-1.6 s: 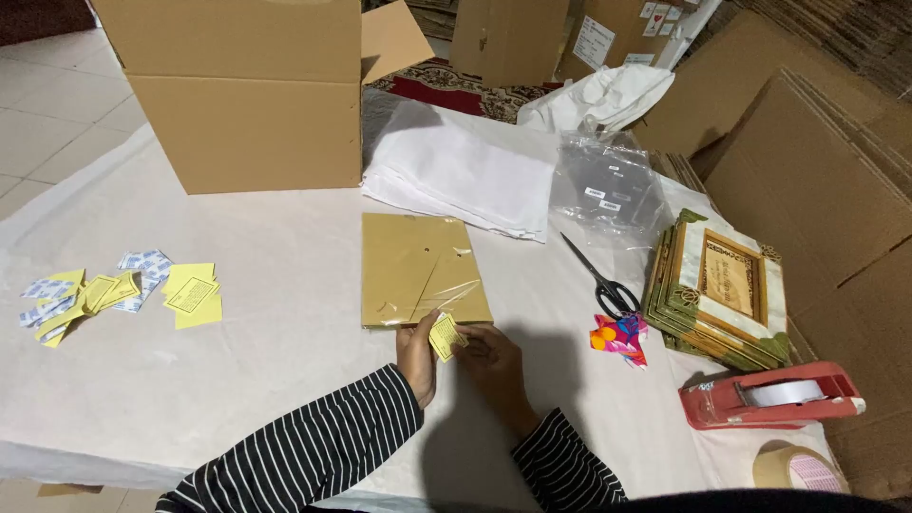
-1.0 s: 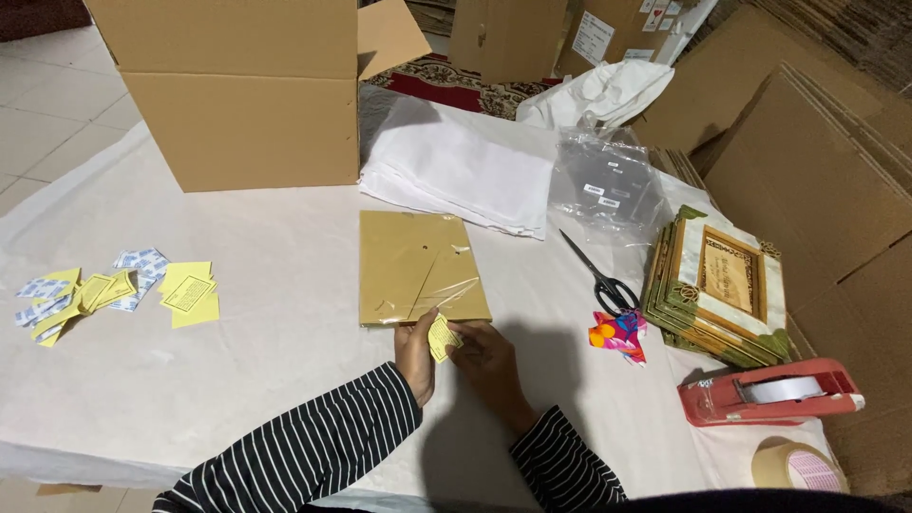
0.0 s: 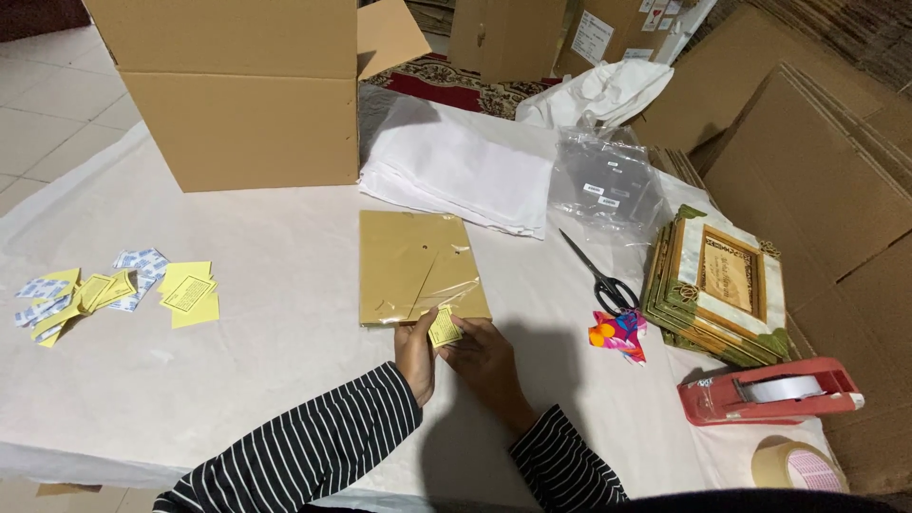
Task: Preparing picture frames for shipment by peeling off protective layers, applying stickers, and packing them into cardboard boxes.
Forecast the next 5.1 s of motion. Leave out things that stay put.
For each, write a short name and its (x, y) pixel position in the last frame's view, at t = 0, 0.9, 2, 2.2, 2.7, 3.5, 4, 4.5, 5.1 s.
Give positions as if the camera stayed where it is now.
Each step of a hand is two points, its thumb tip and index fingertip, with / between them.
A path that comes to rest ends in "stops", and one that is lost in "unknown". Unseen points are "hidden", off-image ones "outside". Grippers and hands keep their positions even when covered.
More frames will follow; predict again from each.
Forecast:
small yellow printed label: (443, 329) (441, 343) (439, 349) (438, 350) (442, 344) (442, 337) (442, 337) (444, 332) (452, 301)
right hand: (444, 352)/(454, 316) (444, 351)/(452, 339) (452, 351)/(442, 344) (448, 350)/(442, 344) (454, 344)/(453, 335) (451, 339)/(451, 328) (444, 353)/(450, 328) (445, 350)/(452, 320) (457, 323)/(475, 323)

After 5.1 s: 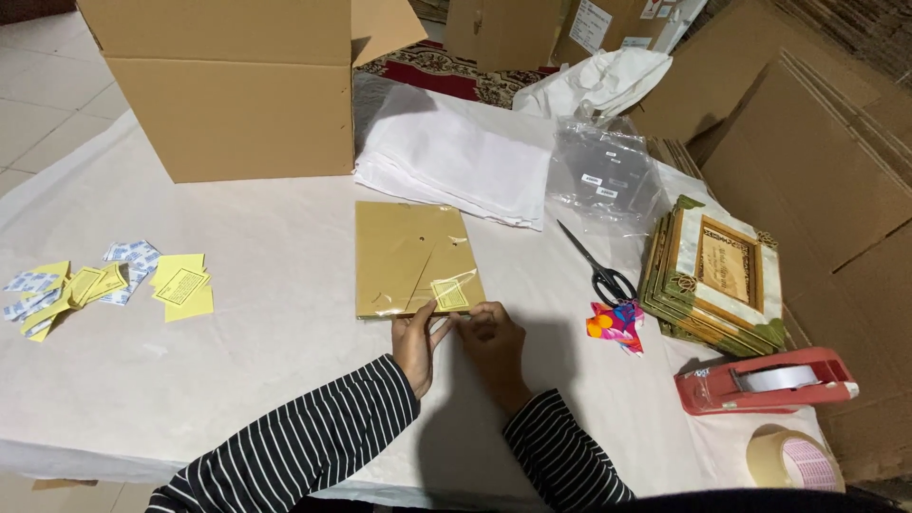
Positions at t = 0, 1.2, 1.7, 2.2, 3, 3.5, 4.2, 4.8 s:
picture frame in clear plastic sleeve: (416, 259) (417, 254) (424, 267) (426, 264) (462, 301) (497, 355) (531, 357) (521, 330)
small yellow printed label: (449, 294) (451, 270) (452, 267) (455, 263) hidden hidden hidden hidden
left hand: (436, 298)/(419, 289) (427, 283)/(418, 272) (432, 291)/(418, 280) (445, 303)/(428, 290) (447, 342)/(431, 331) (463, 342)/(458, 315) (514, 309)/(512, 303) (513, 254)/(512, 253)
right hand: (454, 315)/(472, 316) (450, 322)/(494, 274) (452, 329)/(486, 282) (479, 311)/(476, 299) (491, 354)/(501, 339) (552, 363)/(561, 367) (580, 307)/(581, 306) (563, 264)/(564, 259)

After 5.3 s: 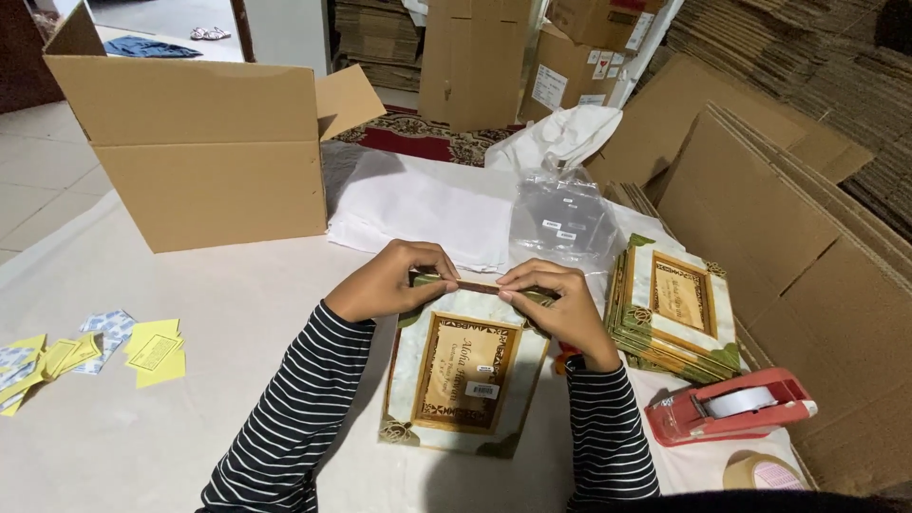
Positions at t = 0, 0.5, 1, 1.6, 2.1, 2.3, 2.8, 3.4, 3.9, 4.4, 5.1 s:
picture frame in clear plastic sleeve: (465, 369) (470, 358) (481, 338) stops
left hand: (451, 290)/(451, 289) (460, 292)/(462, 292) (474, 290)/(478, 286) (482, 295)/(480, 292) (483, 289)/(482, 290) (482, 292)/(482, 289) (485, 303)/(484, 295) (482, 320)/(487, 314) (480, 319)/(484, 315) (481, 318)/(482, 316) (487, 314)/(491, 306)
right hand: (501, 295)/(501, 292) (513, 302)/(513, 300) (526, 303)/(526, 295) (526, 302)/(528, 299) (523, 298)/(526, 296) (523, 298)/(524, 295) (521, 307)/(519, 296) (516, 325)/(516, 313) (518, 325)/(517, 319) (518, 327)/(515, 318) (514, 321)/(506, 311)

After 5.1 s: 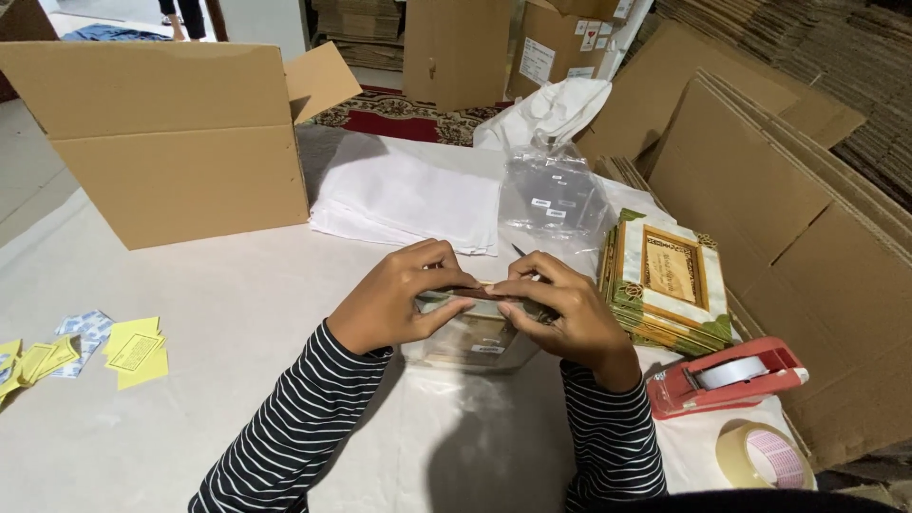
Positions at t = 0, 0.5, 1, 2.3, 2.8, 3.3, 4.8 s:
picture frame in clear plastic sleeve: (473, 329) (474, 327) (476, 327) (476, 327) (477, 326) (477, 325) (498, 320)
left hand: (472, 301)/(476, 292) (476, 297)/(478, 293) (476, 301)/(481, 299) (468, 290)/(482, 287) (475, 292)/(481, 288) (483, 294)/(475, 294) (480, 283)/(470, 287)
right hand: (501, 307)/(493, 297) (504, 300)/(502, 299) (504, 297)/(504, 302) (507, 298)/(495, 293) (509, 294)/(497, 291) (506, 285)/(498, 285) (710, 377)/(705, 377)

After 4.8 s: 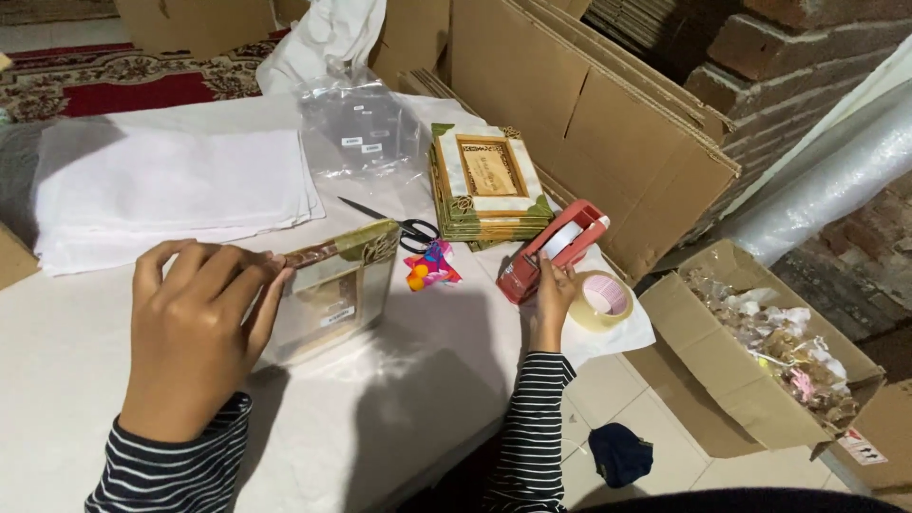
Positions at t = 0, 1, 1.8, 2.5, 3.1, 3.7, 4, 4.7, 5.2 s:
picture frame in clear plastic sleeve: (322, 296) (315, 305) (320, 304) (313, 310) (312, 313) (312, 313) (302, 323) (298, 325) (294, 326)
strip of clear tape: hidden hidden hidden (531, 267) (533, 270) (537, 282) (483, 286) (390, 311) (346, 296)
left hand: (283, 266)/(272, 275) (281, 271)/(268, 276) (283, 273)/(270, 279) (281, 275)/(268, 280) (280, 277)/(267, 282) (281, 282)/(270, 279) stops
right hand: (543, 253)/(540, 254) (523, 262)/(519, 272) (527, 263)/(522, 278) (526, 263)/(522, 277) (528, 265)/(546, 268) (529, 276)/(556, 282) (474, 289)/(472, 284) (371, 332)/(380, 311) (335, 310)/(342, 288)

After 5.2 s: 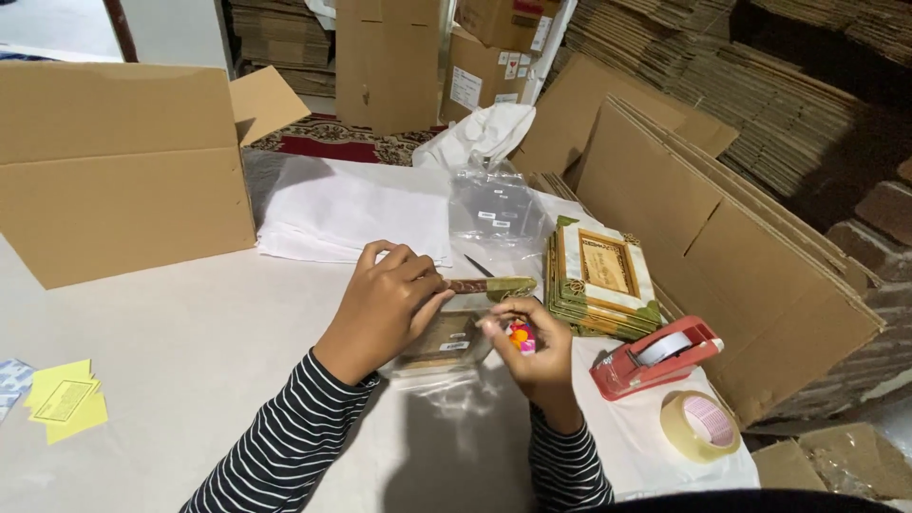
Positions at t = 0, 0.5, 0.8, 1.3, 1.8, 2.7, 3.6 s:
strip of clear tape: (492, 316) (472, 288) (469, 283) (465, 285) stops
right hand: (481, 325)/(490, 310) (476, 296)/(474, 294) (476, 289)/(470, 288) (473, 286)/(469, 283) (476, 283)/(473, 283) (472, 284)/(474, 278) (467, 276)/(466, 281)

